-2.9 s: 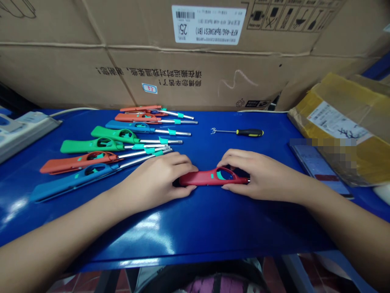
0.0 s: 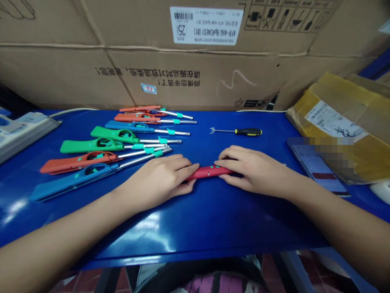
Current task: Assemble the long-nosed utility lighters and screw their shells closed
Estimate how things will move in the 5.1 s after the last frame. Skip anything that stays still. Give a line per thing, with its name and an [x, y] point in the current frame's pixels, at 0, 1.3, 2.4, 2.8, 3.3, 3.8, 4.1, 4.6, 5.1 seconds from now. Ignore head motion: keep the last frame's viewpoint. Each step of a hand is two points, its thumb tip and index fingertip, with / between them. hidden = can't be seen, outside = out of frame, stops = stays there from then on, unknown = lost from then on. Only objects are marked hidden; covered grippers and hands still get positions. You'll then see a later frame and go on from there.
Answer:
red long-nosed utility lighter: [212, 172] [212, 160] [210, 168] [211, 172] [211, 157] [210, 162] [210, 163] [215, 174] [213, 176]
left hand: [195, 180]/[200, 168] [193, 169]/[194, 162] [198, 180]/[205, 163] [201, 183]/[207, 169] [185, 166]/[193, 157] [192, 172]/[198, 162] [197, 174]/[199, 169] [200, 179]/[211, 163] [201, 187]/[212, 169]
right hand: [223, 177]/[215, 170] [227, 160]/[224, 156] [222, 176]/[211, 160] [216, 180]/[216, 169] [231, 162]/[228, 158] [226, 165]/[225, 163] [224, 164]/[227, 164] [243, 132]/[239, 126] [249, 136]/[245, 132]

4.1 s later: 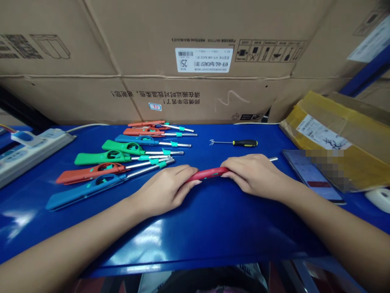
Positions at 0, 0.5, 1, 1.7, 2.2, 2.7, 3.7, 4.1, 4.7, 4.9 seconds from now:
red long-nosed utility lighter: [210, 173] [215, 183] [213, 185] stops
black and yellow screwdriver: [241, 143] [241, 143] [241, 144] [232, 152] [233, 159] [242, 158] [241, 157] [238, 157] [247, 151] [242, 148]
small silver screw: hidden hidden hidden [185, 144] [188, 164] [198, 177] [198, 177] [197, 176] [199, 170] [196, 177]
left hand: [198, 182]/[200, 179] [200, 188]/[211, 172] [202, 195]/[212, 179] [193, 162]/[191, 149] [193, 166]/[194, 165] [201, 182]/[201, 176] [200, 180]/[202, 183] [198, 179]/[200, 181] [200, 190]/[200, 171] [193, 196]/[196, 184]
right hand: [223, 174]/[225, 174] [239, 144]/[236, 139] [245, 147]/[242, 144] [236, 150]/[233, 151] [233, 152]/[232, 153] [247, 142]/[243, 150] [244, 144]/[242, 150] [241, 146]/[239, 150] [252, 136]/[248, 145] [245, 128]/[243, 139]

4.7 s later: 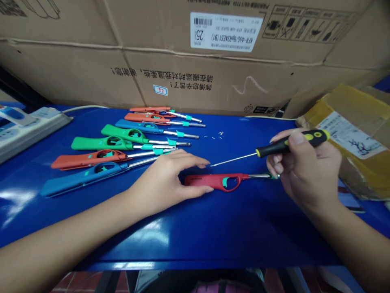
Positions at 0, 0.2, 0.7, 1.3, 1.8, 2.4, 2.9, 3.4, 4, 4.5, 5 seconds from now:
red long-nosed utility lighter: [222, 182] [222, 182] [231, 183] [231, 183] [231, 183] [231, 183] [230, 183] [230, 183] [229, 184] [229, 184] [225, 186]
black and yellow screwdriver: [273, 148] [270, 144] [230, 158] [230, 160] [231, 159] [228, 157] [231, 155] [227, 161] [229, 166] [206, 175] [200, 172]
small silver screw: [212, 166] [210, 174] [192, 200] [194, 197] [195, 197] [196, 197] [197, 195] [195, 196] [194, 198] hidden hidden
left hand: [211, 188]/[211, 166] [202, 194]/[204, 180] [212, 199]/[211, 186] [212, 199]/[211, 187] [212, 199]/[211, 188] [212, 199]/[213, 186] [213, 199]/[212, 187] [213, 200]/[212, 186] [214, 201]/[213, 185] [210, 198]/[210, 192] [211, 199]/[210, 190]
right hand: [287, 130]/[277, 141] [284, 119]/[275, 133] [218, 135]/[233, 155] [223, 136]/[233, 156] [223, 134]/[232, 152] [219, 135]/[231, 152] [223, 133]/[234, 150] [218, 142]/[229, 157] [220, 156]/[217, 162] [211, 180]/[170, 148] [196, 169]/[197, 169]

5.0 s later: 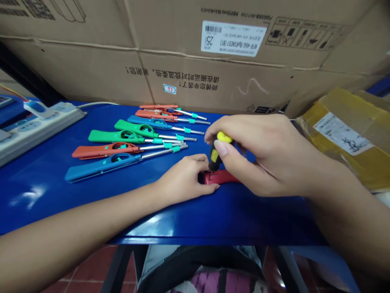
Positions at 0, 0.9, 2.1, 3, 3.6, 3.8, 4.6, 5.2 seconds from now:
red long-nosed utility lighter: [229, 177] [234, 175] [235, 175] [231, 176] [223, 178] [220, 180] [231, 178] [232, 177]
black and yellow screwdriver: [217, 152] [237, 147] [242, 145] [232, 151] [226, 149] [230, 152] [233, 146] [237, 146]
left hand: [218, 185]/[217, 177] [216, 185]/[217, 177] [219, 185]/[217, 179] [217, 185]/[218, 176] [217, 185]/[222, 171] [217, 183]/[218, 173] [217, 183]/[213, 177] [217, 184]/[214, 178]
right hand: [216, 146]/[212, 152] [213, 152]/[212, 141] [227, 146]/[212, 142] [219, 154]/[200, 146] [216, 149]/[190, 129] [211, 163]/[207, 147] [208, 166]/[213, 140] [224, 152]/[204, 140]

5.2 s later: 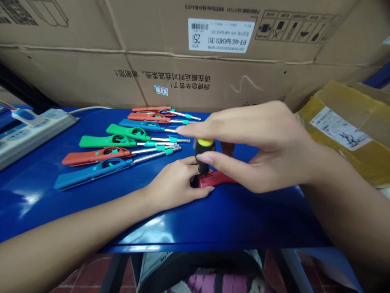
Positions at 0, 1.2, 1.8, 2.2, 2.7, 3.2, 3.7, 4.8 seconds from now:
red long-nosed utility lighter: [224, 178] [228, 177] [225, 178] [229, 185] [217, 180] [209, 183] [215, 157] [224, 152]
black and yellow screwdriver: [204, 153] [211, 153] [214, 153] [241, 132] [231, 138] [222, 147] stops
left hand: [210, 187]/[206, 181] [210, 187]/[208, 179] [210, 187]/[206, 183] [210, 191]/[210, 180] [214, 201]/[210, 180] [194, 187]/[198, 181] [216, 169]/[210, 177] [219, 160]/[217, 169]
right hand: [202, 156]/[186, 143] [204, 148]/[211, 141] [213, 154]/[204, 151] [231, 137]/[235, 133] [238, 141]/[235, 135] [241, 140]/[236, 139] [300, 92]/[270, 107] [249, 123]/[240, 137]

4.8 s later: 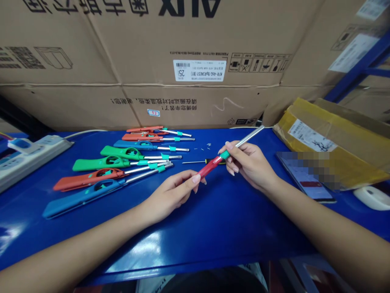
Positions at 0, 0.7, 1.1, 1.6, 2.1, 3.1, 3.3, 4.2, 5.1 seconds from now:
red long-nosed utility lighter: [208, 168] [204, 176] [203, 178] [208, 171] [198, 187] [189, 206] [188, 206] [190, 203] [208, 181]
left hand: [204, 175]/[206, 183] [206, 186]/[205, 180] [207, 189]/[205, 180] [202, 177]/[204, 184] [200, 177]/[200, 185] [206, 182]/[209, 202] [207, 183]/[212, 201] [204, 178]/[211, 197] [207, 198]/[210, 190]
right hand: [226, 142]/[221, 153] [228, 145]/[222, 155] [227, 145]/[223, 157] [227, 143]/[222, 154] [226, 147]/[221, 154] [208, 178]/[207, 175] [207, 180]/[209, 177] [204, 170]/[210, 175] [220, 151]/[227, 159]

